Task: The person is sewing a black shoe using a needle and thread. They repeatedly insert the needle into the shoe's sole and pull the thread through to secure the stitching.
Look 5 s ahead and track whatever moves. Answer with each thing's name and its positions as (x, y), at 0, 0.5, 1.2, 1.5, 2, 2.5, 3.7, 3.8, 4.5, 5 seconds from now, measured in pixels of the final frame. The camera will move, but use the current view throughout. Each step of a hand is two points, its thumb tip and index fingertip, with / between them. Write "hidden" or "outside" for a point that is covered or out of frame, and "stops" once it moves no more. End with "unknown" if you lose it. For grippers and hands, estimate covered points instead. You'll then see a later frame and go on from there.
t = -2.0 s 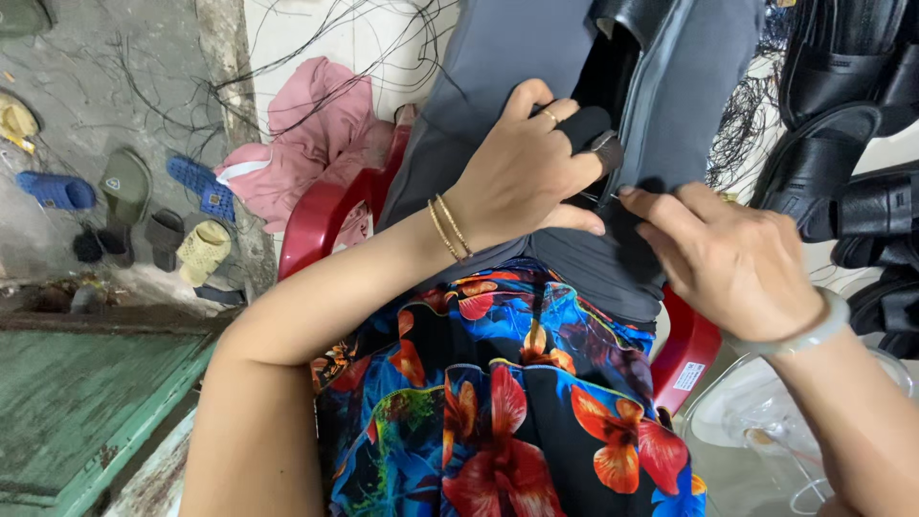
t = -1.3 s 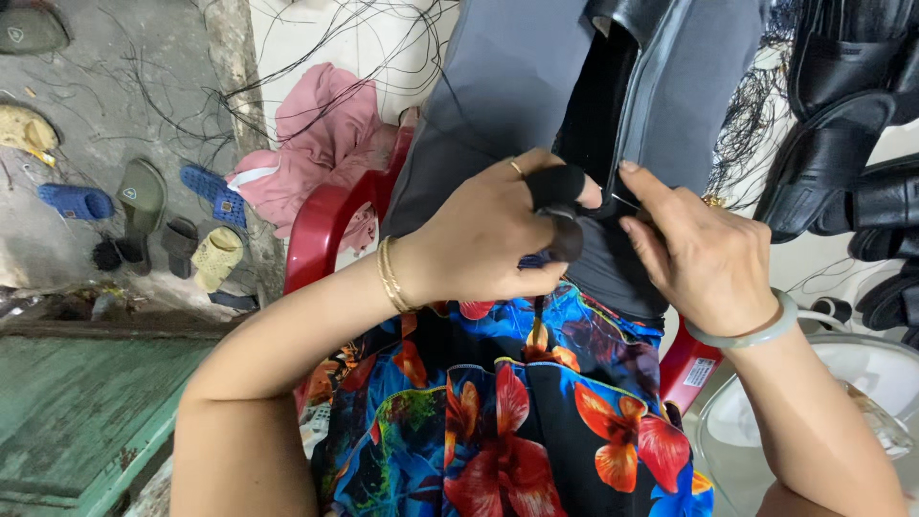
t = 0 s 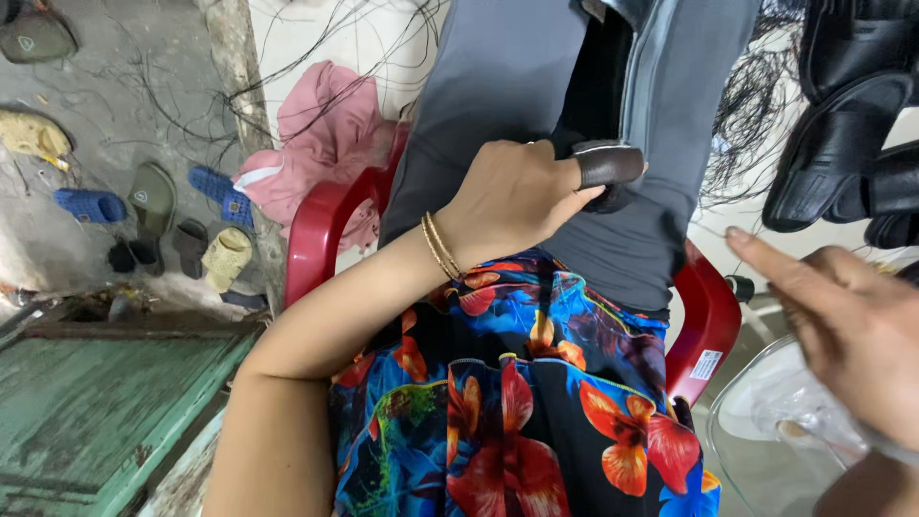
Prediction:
black leather slide sandal: (615, 65) (626, 44) (626, 44) (626, 44) (626, 44) (692, 1) (693, 3) (684, 3) (638, 44) (629, 66)
wooden-handled needle awl: (744, 247) (716, 208) (705, 210) (700, 211) (747, 216) (713, 136) (648, 199) (647, 201) (656, 217) (626, 212)
black sewing thread: (701, 225) (578, 157) (577, 150) (576, 146) (708, 132) hidden hidden hidden hidden (579, 206)
left hand: (598, 188)/(564, 184) (500, 109)/(463, 42) (508, 232)/(454, 221) (514, 101)/(504, 153) outside outside/(68, 4) (524, 222)/(532, 179) (562, 253)/(564, 200) (468, 180)/(448, 193) (590, 236)/(571, 157)
right hand: (784, 283)/(745, 233) (677, 215)/(693, 198) outside/(906, 174) (650, 207)/(659, 150) (733, 182)/(706, 231) (676, 145)/(755, 35) (613, 191)/(719, 85) (608, 194)/(717, 85) (676, 255)/(662, 192) (666, 243)/(633, 198)

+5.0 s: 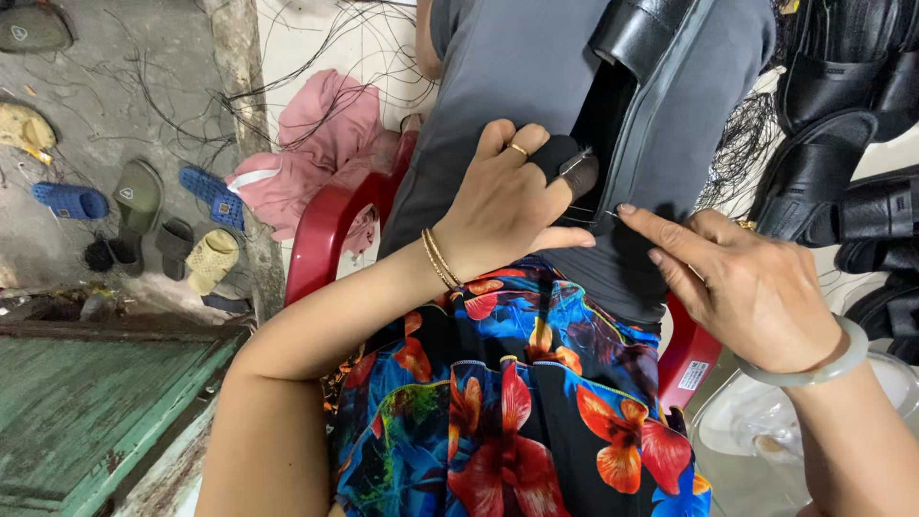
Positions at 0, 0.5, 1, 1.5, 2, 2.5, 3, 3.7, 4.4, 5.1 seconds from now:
wooden-handled needle awl: (626, 220) (614, 215) (636, 226) (635, 220) (781, 283) (697, 243) (695, 223) (693, 197) (688, 209) (632, 210)
black sewing thread: (582, 213) (578, 217) (581, 209) (584, 200) (705, 247) (577, 184) (601, 190) (633, 198) (577, 201) (579, 201)
left hand: (590, 242)/(577, 166) (582, 248)/(560, 181) (589, 194)/(580, 200) (583, 210)/(560, 204) (596, 211)/(622, 177) (532, 146)/(495, 128) (553, 246)/(522, 254) (552, 216)/(584, 213) (561, 111)/(620, 40) (580, 229)/(556, 171)
right hand: (663, 251)/(633, 207) (639, 246)/(624, 205) (624, 242)/(644, 222) (627, 228)/(627, 178) (766, 297)/(755, 228) (635, 259)/(678, 208) (654, 272)/(636, 224) (653, 179)/(659, 181) (641, 187)/(641, 212) (673, 250)/(644, 201)

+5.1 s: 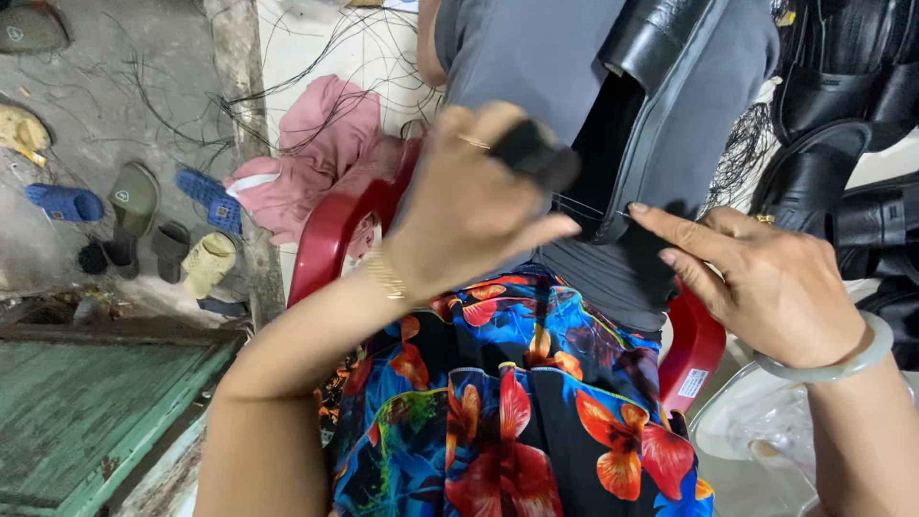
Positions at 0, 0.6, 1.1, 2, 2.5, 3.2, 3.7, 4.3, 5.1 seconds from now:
black leather slide sandal: (639, 89) (637, 95) (648, 86) (639, 101) (662, 88) (662, 88) (662, 88) (662, 88) (650, 93)
wooden-handled needle awl: (632, 217) (626, 211) (646, 218) (697, 235) (731, 247) (739, 266) (746, 280) (883, 191) (661, 174)
black sewing thread: (580, 208) (587, 213) (630, 222) (717, 239) (595, 187) (594, 205) (603, 186) (616, 206) (570, 215)
left hand: (581, 236)/(557, 179) (598, 246)/(576, 178) (582, 270)/(554, 266) (604, 212)/(635, 175) (513, 122)/(463, 67) (510, 266)/(468, 253) outside (449, 179)/(475, 183) (321, 141)/(270, 162)
right hand: (672, 256)/(645, 209) (642, 236)/(638, 208) (647, 235)/(662, 223) (797, 284)/(758, 232) (699, 265)/(702, 230) (784, 217)/(812, 170) (805, 241)/(781, 279) (815, 154)/(806, 144) (621, 171)/(711, 84)

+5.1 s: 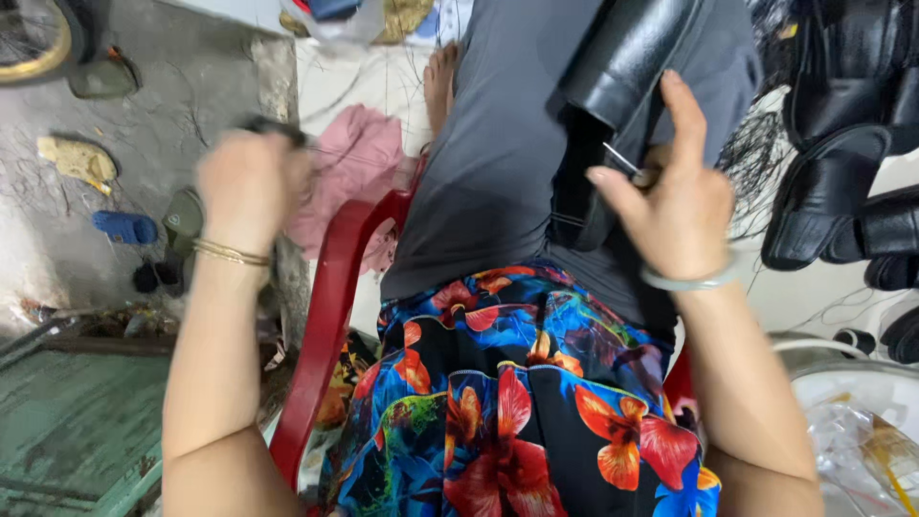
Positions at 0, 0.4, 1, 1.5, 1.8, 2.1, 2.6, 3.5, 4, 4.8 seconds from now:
black leather slide sandal: (615, 98) (599, 112) (596, 118) (597, 105) (595, 103) (602, 103) (593, 97) (587, 107) stops
wooden-handled needle awl: (640, 174) (609, 223) (604, 223) (603, 214) (625, 227) (632, 218) (595, 211) (683, 234) (662, 231) (631, 226)
black sewing thread: (566, 220) (566, 216) (564, 220) (567, 221) (569, 221) (567, 219) (565, 214) (564, 193) (467, 142) (551, 198)
left hand: (337, 157)/(293, 175) (589, 259)/(555, 184) (584, 254)/(543, 197) (576, 254)/(551, 191) (580, 258)/(568, 179) (558, 261)/(564, 253) (552, 232)/(546, 200) (530, 172)/(475, 167) (559, 244)/(582, 210) (472, 24)/(494, 66)
right hand: (604, 173)/(678, 90) (638, 252)/(617, 208) (634, 246)/(611, 208) (612, 234)/(614, 219) (618, 246)/(634, 228) (621, 230)/(629, 191) (608, 237)/(597, 192) (640, 232)/(661, 223) (718, 239)/(736, 188) (599, 215)/(598, 242)

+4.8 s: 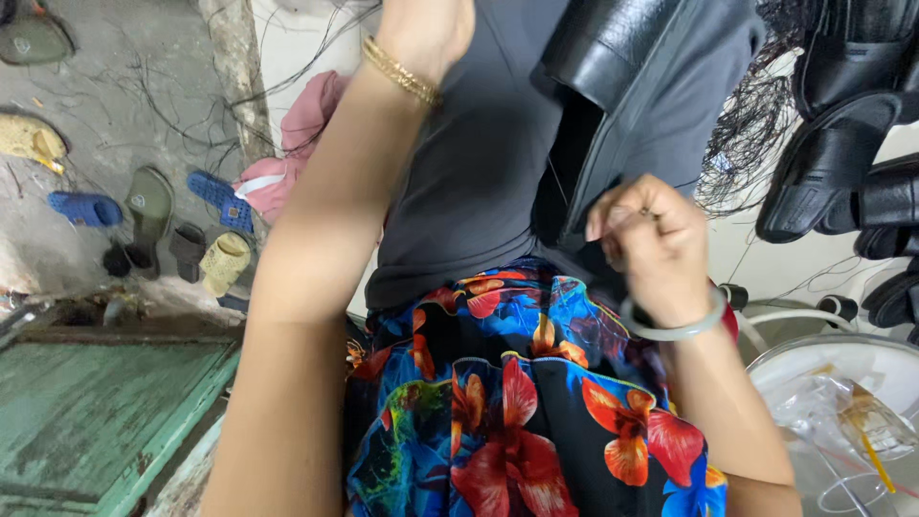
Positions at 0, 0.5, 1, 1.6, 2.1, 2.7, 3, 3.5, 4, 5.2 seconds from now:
black leather slide sandal: (592, 89) (592, 89) (641, 42) (605, 104) (603, 113) (595, 119) (609, 115) (597, 109) (586, 113) (594, 131)
wooden-handled needle awl: (646, 217) (850, 224) (659, 94) (702, 182) (600, 235) (590, 233) (585, 228) (599, 232) (582, 223) (650, 251)
black sewing thread: (557, 184) hidden hidden (550, 229) (561, 231) (553, 232) (553, 231) (553, 228) (552, 225) (564, 209)
left hand: outside/(490, 22) (603, 238)/(569, 230) (582, 234)/(525, 228) (250, 139)/(228, 130) (579, 266)/(559, 187) (559, 270)/(544, 196) (560, 268)/(544, 198) (549, 279)/(542, 266) (543, 241)/(535, 214) (549, 244)/(523, 245)
right hand: (611, 204)/(609, 234) (887, 171)/(845, 184) (614, 107)/outside (673, 197)/(689, 143) (631, 272)/(607, 226) (617, 260)/(596, 224) (599, 251)/(598, 235) (603, 246)/(595, 216) (595, 250)/(585, 204) (609, 243)/(608, 255)

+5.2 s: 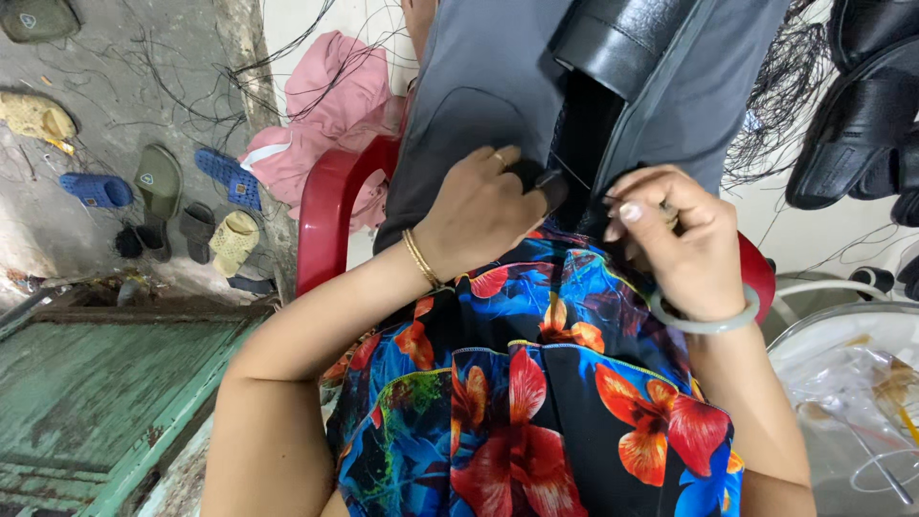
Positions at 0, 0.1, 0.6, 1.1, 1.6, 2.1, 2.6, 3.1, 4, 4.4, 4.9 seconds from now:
wooden-handled needle awl: (666, 215) (658, 231) (659, 231) (660, 231) (628, 208) (603, 189) (604, 195) (599, 183) (606, 190) (754, 265) (674, 214)
black sewing thread: (572, 172) (567, 174) (569, 197) (564, 192) (559, 187) (553, 182) (563, 189) (564, 188) (564, 186) (567, 182) (569, 176)
left hand: (554, 211)/(527, 213) (569, 230)/(533, 236) (499, 236)/(444, 230) outside (580, 134)/(570, 122) (333, 51)/(301, 59) (577, 235)/(550, 152) (576, 228)/(552, 155) (554, 208)/(547, 180) (577, 191)/(596, 176) (510, 132)/(469, 93)
right hand: (621, 208)/(620, 221) (635, 205)/(613, 210) (841, 155)/(854, 122) (619, 220)/(622, 244) (664, 173)/(667, 197) (642, 227)/(615, 176) (640, 229)/(614, 178) (613, 208)/(615, 182) (620, 217)/(611, 157) (758, 290)/(734, 223) (633, 212)/(652, 206)

